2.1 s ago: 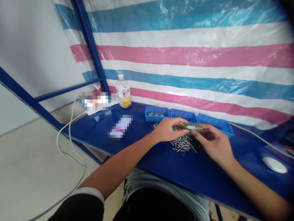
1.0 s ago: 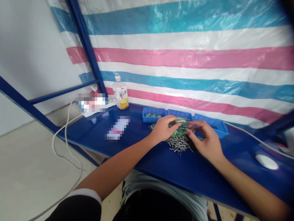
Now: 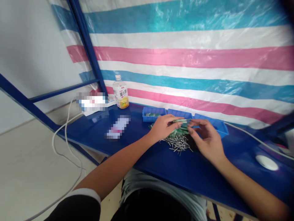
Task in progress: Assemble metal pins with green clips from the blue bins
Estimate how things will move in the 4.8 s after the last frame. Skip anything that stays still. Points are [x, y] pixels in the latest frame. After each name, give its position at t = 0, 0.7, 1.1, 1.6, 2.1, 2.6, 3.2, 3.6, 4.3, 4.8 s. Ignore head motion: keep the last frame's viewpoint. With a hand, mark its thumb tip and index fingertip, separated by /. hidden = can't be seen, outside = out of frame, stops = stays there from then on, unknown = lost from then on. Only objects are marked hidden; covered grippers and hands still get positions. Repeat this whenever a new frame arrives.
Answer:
small green clip piece: [181, 121] [187, 124] [185, 123] hidden hidden hidden hidden hidden hidden hidden
left hand: [182, 125]/[185, 119] [182, 125]/[182, 123] [179, 124]/[182, 123] [159, 115]/[163, 115] [170, 120]/[172, 117] [178, 124]/[180, 118] [185, 131]/[187, 123] [186, 131]/[186, 119] [184, 131]/[182, 119] [184, 131]/[183, 122]
right hand: [188, 130]/[191, 123] [192, 128]/[192, 125] [196, 128]/[190, 126] [187, 133]/[186, 130] [192, 130]/[188, 127] [198, 128]/[193, 122] [189, 132]/[190, 124] [189, 131]/[191, 124] [187, 132]/[188, 129] [187, 132]/[187, 130]

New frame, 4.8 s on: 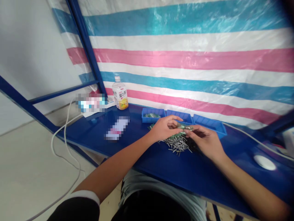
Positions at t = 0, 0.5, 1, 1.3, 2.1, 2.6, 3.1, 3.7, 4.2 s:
small green clip piece: [185, 127] [184, 128] [186, 127] [186, 128] [187, 127] [184, 126] [183, 123] [184, 121] [185, 124]
right hand: [186, 133]/[186, 131] [185, 132]/[186, 131] [186, 132]/[187, 131] [186, 131]/[187, 132] [187, 130]/[188, 132] [187, 130]/[187, 128] [187, 130]/[188, 123] [187, 131]/[188, 127] [188, 129]/[190, 126]

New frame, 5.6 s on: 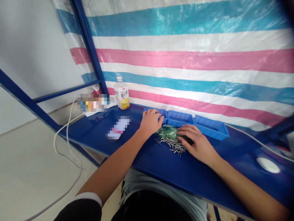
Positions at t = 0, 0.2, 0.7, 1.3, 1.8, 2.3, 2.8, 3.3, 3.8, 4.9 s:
small green clip piece: hidden hidden hidden hidden [182, 125] [186, 128] [188, 129] [191, 126] [181, 124] [180, 124]
left hand: [163, 117]/[162, 117] [166, 117]/[167, 117] [173, 121]/[173, 122] [178, 124]/[180, 125] [180, 129]/[182, 121] [182, 133]/[184, 123] [183, 131]/[183, 122] [183, 129]/[182, 121] [184, 132]/[183, 122] [178, 127]/[181, 125]
right hand: [180, 139]/[177, 136] [181, 138]/[177, 137] [179, 141]/[172, 139] [184, 135]/[179, 130] [190, 130]/[191, 125] [186, 133]/[187, 129] [185, 133]/[187, 128] [188, 129]/[190, 126] [184, 135]/[181, 125] [189, 130]/[187, 128]

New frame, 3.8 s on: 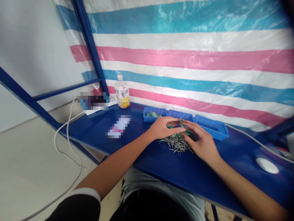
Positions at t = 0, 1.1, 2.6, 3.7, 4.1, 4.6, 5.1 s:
left hand: [184, 131]/[183, 122] [178, 126]/[181, 125] [167, 119]/[164, 116] [180, 127]/[182, 124] [184, 130]/[184, 124] [184, 130]/[183, 122] [183, 131]/[183, 120]
right hand: [184, 134]/[182, 124] [189, 130]/[187, 128] [182, 137]/[176, 134] [188, 132]/[188, 125] [185, 132]/[188, 125] [186, 133]/[189, 126] [187, 131]/[190, 126]

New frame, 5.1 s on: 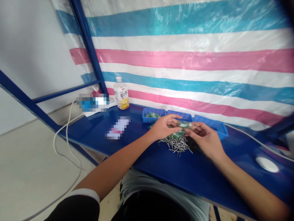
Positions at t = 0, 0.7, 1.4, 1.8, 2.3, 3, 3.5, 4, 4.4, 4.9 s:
small green clip piece: [185, 125] [184, 126] [185, 125] [186, 124] [185, 124] [185, 127] [185, 128] [191, 125] [177, 123] [182, 126]
right hand: [186, 132]/[189, 126] [186, 130]/[188, 126] [186, 131]/[189, 127] [187, 129]/[189, 126] [187, 129]/[189, 126] [184, 133]/[187, 128] [183, 132]/[186, 129] [187, 129]/[192, 126] [182, 135]/[182, 127] [187, 130]/[188, 128]

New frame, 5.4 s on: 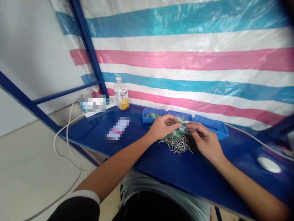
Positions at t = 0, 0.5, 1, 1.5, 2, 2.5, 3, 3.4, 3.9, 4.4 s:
left hand: [179, 125]/[178, 122] [162, 118]/[162, 118] [166, 118]/[166, 116] [177, 126]/[178, 119] [184, 133]/[183, 120] [183, 133]/[181, 123] [182, 136]/[180, 125] [183, 133]/[181, 123] [183, 132]/[180, 122] [187, 134]/[185, 123]
right hand: [190, 129]/[186, 128] [186, 134]/[181, 132] [183, 136]/[178, 133] [188, 132]/[182, 127] [187, 132]/[188, 121] [185, 133]/[187, 124] [184, 133]/[185, 127] [185, 133]/[187, 126] [186, 132]/[188, 128] [184, 134]/[185, 128]

